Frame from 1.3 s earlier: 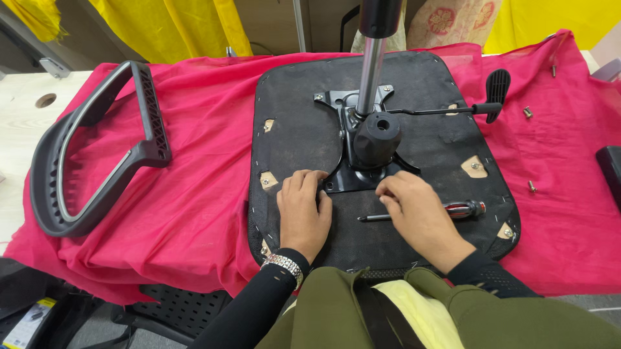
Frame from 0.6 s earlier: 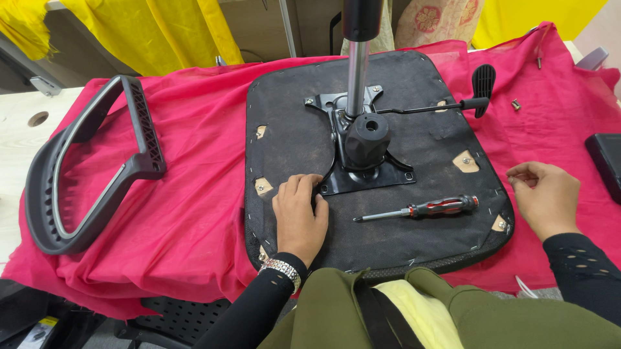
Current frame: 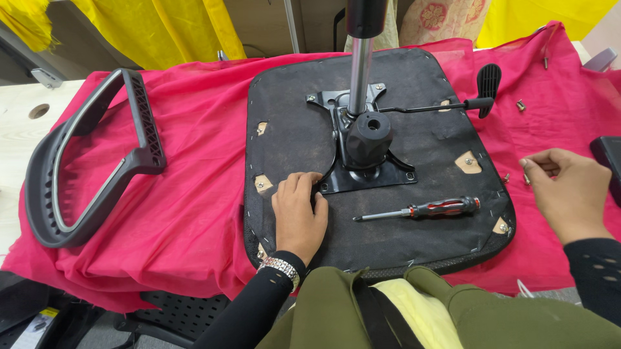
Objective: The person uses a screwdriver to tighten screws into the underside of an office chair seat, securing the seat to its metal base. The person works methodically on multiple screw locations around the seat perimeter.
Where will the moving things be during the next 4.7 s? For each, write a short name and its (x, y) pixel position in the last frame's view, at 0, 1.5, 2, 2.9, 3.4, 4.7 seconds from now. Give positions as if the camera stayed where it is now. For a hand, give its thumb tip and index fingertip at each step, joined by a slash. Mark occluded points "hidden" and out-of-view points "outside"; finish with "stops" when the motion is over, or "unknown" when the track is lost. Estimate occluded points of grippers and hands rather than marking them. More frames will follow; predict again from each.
red and black screwdriver: (419, 210) (494, 157) (442, 169) (396, 189) (428, 175) (587, 165)
left hand: (319, 195)/(319, 177) (322, 195)/(319, 178) (329, 198)/(319, 176) (326, 200)/(316, 173) (324, 200)/(318, 174) (458, 238)/(455, 202)
right hand: (525, 161)/(529, 165) (492, 147)/(502, 135) (446, 163)/(448, 140) (424, 175)/(434, 148) (444, 159)/(487, 136) (548, 147)/(557, 135)

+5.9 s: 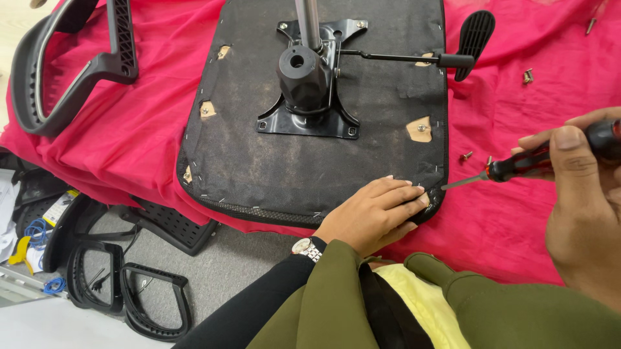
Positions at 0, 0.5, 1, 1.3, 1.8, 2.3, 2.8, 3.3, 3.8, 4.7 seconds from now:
red and black screwdriver: (526, 163) (512, 179) (492, 173) (485, 174) (481, 179) (473, 213) (472, 190) (476, 208) (467, 181) (474, 180)
left hand: (413, 226)/(426, 199) (413, 228)/(419, 194) (412, 228)/(419, 195) (413, 228)/(419, 195) (423, 230)/(424, 199) (425, 222)/(427, 206) stops
right hand: (571, 126)/(561, 130) (545, 157)/(556, 148) (504, 156)/(519, 129) (494, 165)/(505, 135) (486, 144)/(477, 165) (508, 206)/(479, 206) (494, 153)/(477, 159) (477, 191)/(466, 203) (481, 193)/(463, 152) (485, 183)/(518, 141)

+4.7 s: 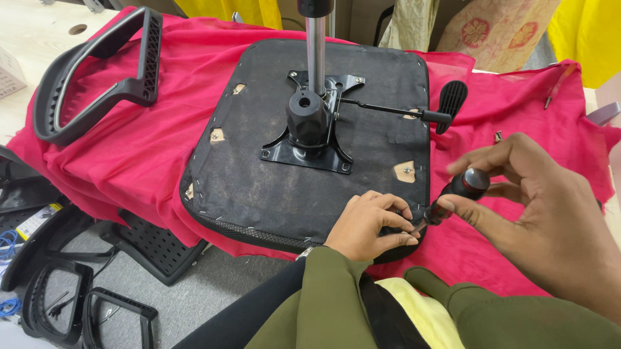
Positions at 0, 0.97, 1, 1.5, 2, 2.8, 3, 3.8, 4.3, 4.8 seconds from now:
red and black screwdriver: (446, 202) (451, 210) (451, 212) (444, 214) (457, 206) (468, 225) (470, 218) (446, 216) (467, 194) (452, 192)
left hand: (410, 244)/(412, 233) (411, 244)/(410, 234) (411, 244)/(410, 234) (408, 244)/(407, 233) (407, 244)/(407, 229) (388, 229)/(395, 220) (389, 233)/(397, 220) (443, 248)/(452, 204) (470, 225)/(474, 204) (450, 202)/(482, 172)
right hand: (455, 204)/(479, 173) (466, 221)/(449, 188) (469, 224)/(449, 194) (456, 232)/(453, 203) (462, 204)/(493, 202) (504, 191)/(511, 227) (516, 178)/(510, 191) (467, 182)/(447, 178) (455, 194)/(489, 182) (473, 201)/(469, 159)

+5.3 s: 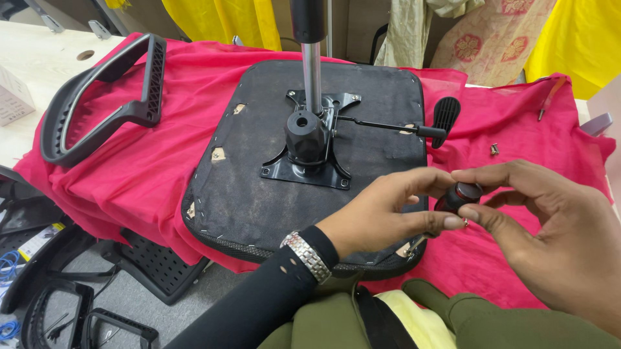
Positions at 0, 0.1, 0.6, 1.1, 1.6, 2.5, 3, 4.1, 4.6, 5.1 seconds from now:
red and black screwdriver: (448, 207) (447, 206) (447, 209) (440, 212) (433, 216) (449, 206) (455, 208) (447, 215) (446, 211) (442, 210)
left hand: (450, 229)/(456, 195) (461, 226)/(469, 201) (461, 235)/(458, 216) (456, 236)/(456, 195) (450, 241)/(449, 200) (461, 226)/(446, 197) (467, 230)/(453, 201) (448, 234)/(437, 201) (446, 239)/(444, 201) (448, 234)/(446, 198)
right hand: (473, 213)/(465, 177) (474, 212)/(462, 179) (463, 215)/(456, 179) (465, 218)/(459, 182) (450, 224)/(451, 186) (451, 210)/(453, 182) (460, 206)/(460, 183) (455, 215)/(460, 182) (451, 213)/(453, 187) (452, 209)/(451, 181)

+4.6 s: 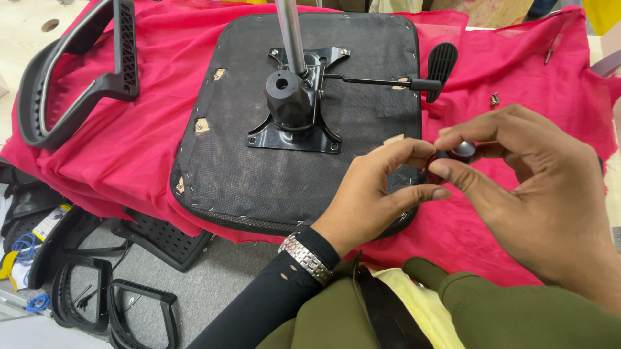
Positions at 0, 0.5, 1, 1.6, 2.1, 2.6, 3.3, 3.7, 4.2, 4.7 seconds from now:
left hand: (439, 197)/(438, 156) (441, 192)/(439, 153) (410, 177)/(410, 161) (403, 213)/(400, 204) (405, 217)/(404, 202) (406, 222)/(402, 199) (403, 220)/(401, 206) stops
right hand: (443, 169)/(445, 140) (443, 165)/(443, 133) (463, 163)/(467, 117) (470, 155)/(483, 120) (459, 158)/(479, 117) (473, 153)/(480, 116) (441, 156)/(452, 117) (440, 156)/(451, 123) (443, 152)/(454, 114) (454, 147)/(463, 113)

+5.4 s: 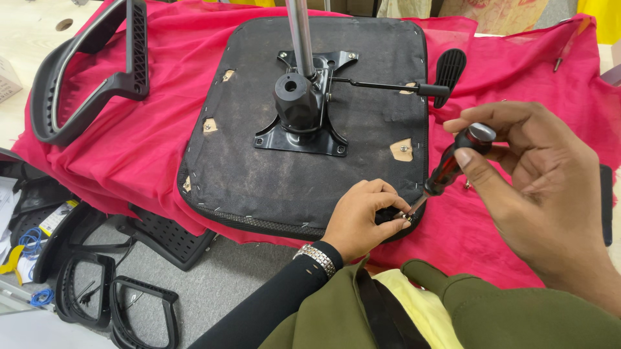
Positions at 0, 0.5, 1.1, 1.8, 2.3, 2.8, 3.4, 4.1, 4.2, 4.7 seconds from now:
right hand: (462, 161)/(471, 125) (468, 158)/(473, 117) (467, 158)/(474, 125) (469, 159)/(474, 123) (465, 147)/(473, 118) (470, 151)/(477, 119) (455, 153)/(469, 120) (457, 161)/(457, 131) (454, 163)/(457, 131) (462, 159)/(469, 122)

